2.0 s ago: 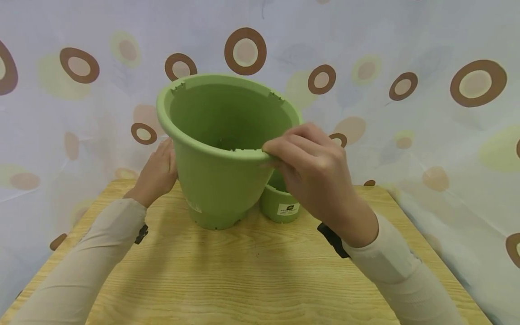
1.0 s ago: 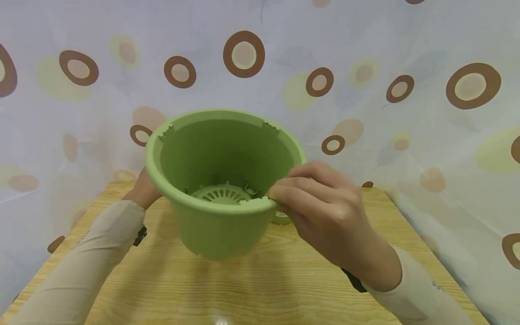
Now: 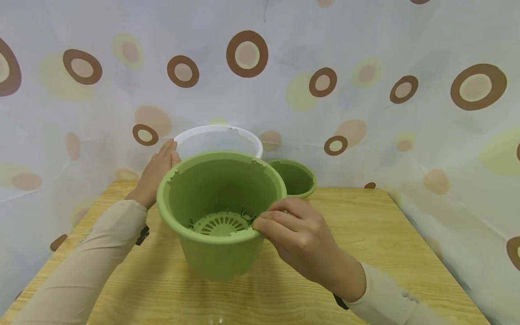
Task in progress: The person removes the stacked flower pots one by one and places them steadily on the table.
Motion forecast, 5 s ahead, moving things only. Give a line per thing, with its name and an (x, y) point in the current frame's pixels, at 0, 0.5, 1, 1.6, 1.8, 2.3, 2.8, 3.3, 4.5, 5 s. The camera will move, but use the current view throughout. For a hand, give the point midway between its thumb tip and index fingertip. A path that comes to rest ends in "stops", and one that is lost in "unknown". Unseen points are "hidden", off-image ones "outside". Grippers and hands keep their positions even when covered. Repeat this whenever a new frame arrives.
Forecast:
large green plastic flower pot: (221, 215) (218, 227) (217, 231) (215, 243) (214, 248) (214, 255) (213, 250) stops
right hand: (262, 222) (258, 236) (257, 246) (255, 257) (255, 261) (252, 265) (249, 257) (249, 259) (245, 262) (247, 239)

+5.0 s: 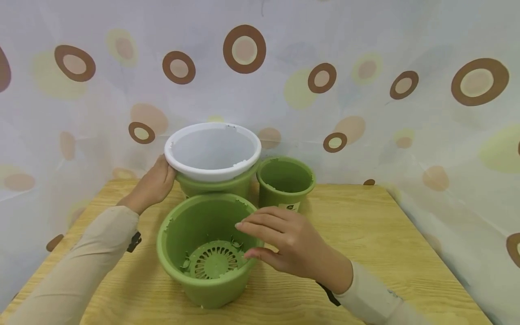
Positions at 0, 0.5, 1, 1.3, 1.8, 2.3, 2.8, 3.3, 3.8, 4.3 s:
right hand: (246, 239) (246, 203) (250, 171) (242, 168) (236, 171) (231, 176) stops

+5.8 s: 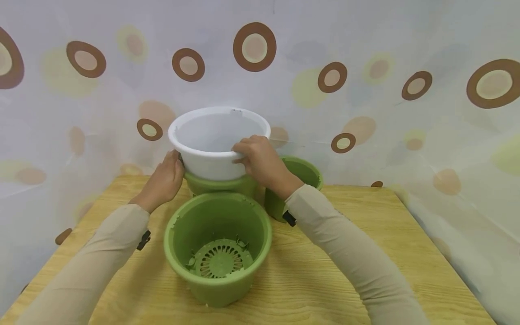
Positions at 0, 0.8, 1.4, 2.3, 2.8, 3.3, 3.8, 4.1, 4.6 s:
white plastic flower pot: (219, 145) (221, 140) (220, 133) (222, 123) (224, 116) (225, 112) (234, 113) (243, 113) (261, 118)
right hand: (239, 160) (241, 150) (243, 142) (247, 128) (250, 119) (253, 115) (263, 115) (272, 116) (297, 123)

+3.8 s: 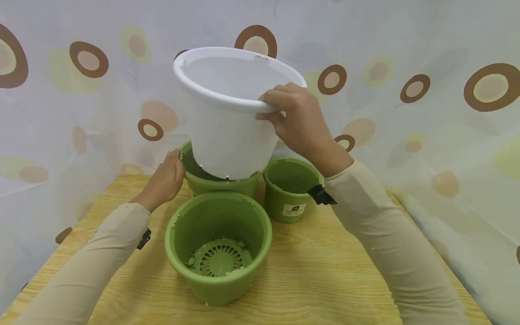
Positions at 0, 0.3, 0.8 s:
white plastic flower pot: (236, 114) (244, 115) (262, 119)
right hand: (264, 116) (273, 118) (297, 124)

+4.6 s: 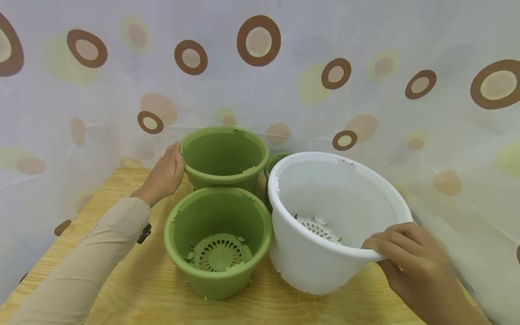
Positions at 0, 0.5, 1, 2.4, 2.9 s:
white plastic flower pot: (331, 223) (325, 227) (321, 231) (318, 226) (317, 225)
right hand: (371, 248) (360, 253) (352, 256) (343, 253) (340, 251)

